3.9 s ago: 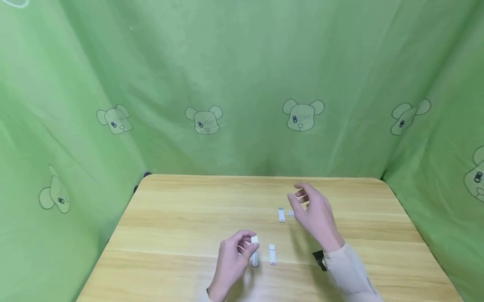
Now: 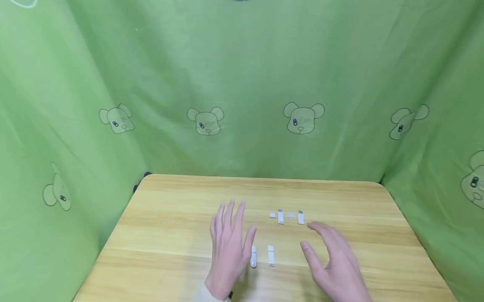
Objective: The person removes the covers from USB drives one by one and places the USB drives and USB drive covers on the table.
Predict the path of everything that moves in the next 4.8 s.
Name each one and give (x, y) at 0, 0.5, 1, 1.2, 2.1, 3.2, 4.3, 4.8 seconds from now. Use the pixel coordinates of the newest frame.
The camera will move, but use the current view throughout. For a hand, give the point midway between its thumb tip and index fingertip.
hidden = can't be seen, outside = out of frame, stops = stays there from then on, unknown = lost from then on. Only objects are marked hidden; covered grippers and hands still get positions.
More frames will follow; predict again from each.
white USB drive: (271, 258) (271, 258) (271, 258) (271, 258) (271, 257) (274, 257) (280, 241) (280, 230)
small white USB cap: (271, 248) (271, 248) (271, 248) (271, 248) (270, 248) (271, 249) (279, 234) (279, 222)
left hand: (261, 214) (269, 248) (273, 265) (274, 269) (275, 275) (275, 279) (277, 274) (277, 260)
right hand: (315, 232) (298, 234) (287, 236) (285, 238) (288, 252) (288, 256) (290, 248) (289, 239)

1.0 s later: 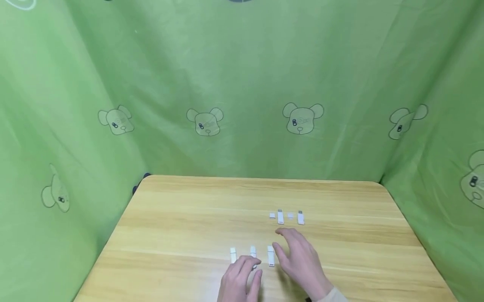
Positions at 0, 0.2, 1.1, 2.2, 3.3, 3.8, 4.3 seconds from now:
white USB drive: (271, 258) (271, 258) (271, 258) (274, 257) (280, 241) (279, 231) (275, 236)
small white USB cap: (270, 248) (270, 248) (270, 248) (271, 250) (279, 235) (279, 222) (273, 226)
left hand: (273, 265) (274, 270) (275, 276) (275, 279) (277, 275) (277, 261) (276, 244)
right hand: (287, 236) (285, 238) (288, 252) (288, 257) (290, 248) (289, 240) (285, 245)

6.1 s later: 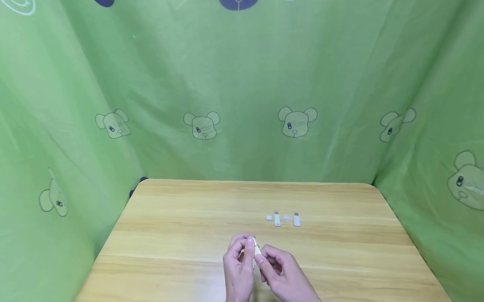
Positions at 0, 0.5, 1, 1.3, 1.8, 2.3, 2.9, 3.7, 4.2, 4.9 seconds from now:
white USB drive: (258, 253) (258, 252) (273, 263) (277, 256) (271, 250) (275, 245) (273, 232) (269, 213) (265, 211) (264, 213)
small white USB cap: (254, 242) (254, 241) (200, 218) (216, 228) (221, 234) (228, 237) (236, 242) (236, 245) (239, 249) (240, 250)
left hand: (267, 241) (267, 241) (218, 218) (230, 228) (235, 234) (243, 244) (248, 240) (250, 242) (254, 247) (255, 248)
right hand: (269, 264) (269, 264) (286, 277) (290, 267) (282, 256) (288, 243) (284, 232) (278, 214) (275, 211) (274, 215)

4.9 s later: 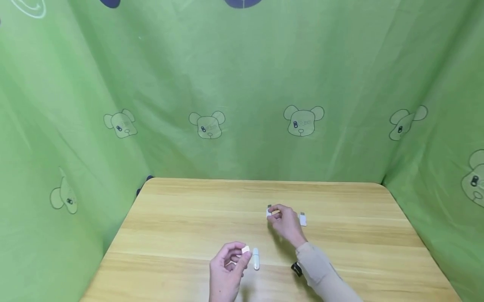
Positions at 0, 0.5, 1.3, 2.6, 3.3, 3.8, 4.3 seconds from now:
white USB drive: (269, 213) (268, 215) (268, 219) (265, 217) stops
right hand: (280, 215) (278, 218) (277, 219) (276, 218) (274, 221) (275, 221) (270, 226)

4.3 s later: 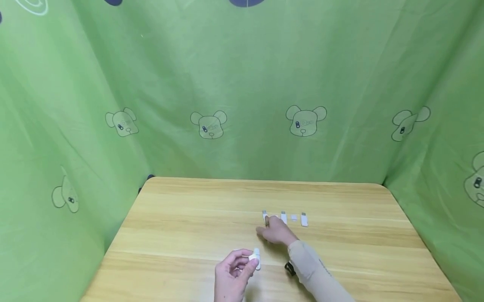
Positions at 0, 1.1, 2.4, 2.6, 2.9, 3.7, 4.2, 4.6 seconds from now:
small white USB cap: (252, 257) (255, 256) (248, 219) (251, 215) (251, 213) (255, 215) (258, 217) (259, 216)
left hand: (267, 255) (270, 255) (263, 219) (266, 215) (265, 212) (268, 213) (271, 216) (273, 215)
right hand: (271, 226) (283, 208) (300, 235) (293, 244) (284, 259) (284, 274) (287, 273) (290, 273)

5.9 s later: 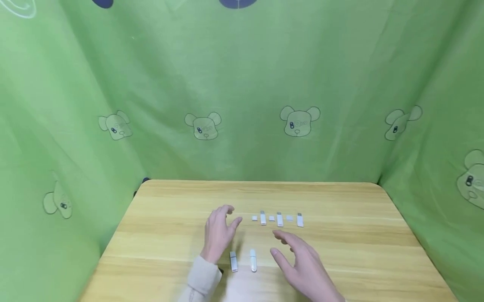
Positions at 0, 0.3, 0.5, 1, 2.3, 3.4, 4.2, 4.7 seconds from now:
rounded white USB drive: (253, 263) (253, 263) (253, 263) (252, 266) (256, 257) (257, 238) (252, 256) (259, 258)
rounded white USB cap: (253, 253) (253, 253) (253, 253) hidden (253, 250) (253, 228) (245, 247) (202, 234)
left hand: (250, 213) (252, 232) (250, 241) (256, 263) (270, 280) (264, 247) (259, 245) (218, 233)
right hand: (283, 239) (270, 234) (267, 235) (263, 247) (267, 257) (267, 241) (261, 260) (270, 263)

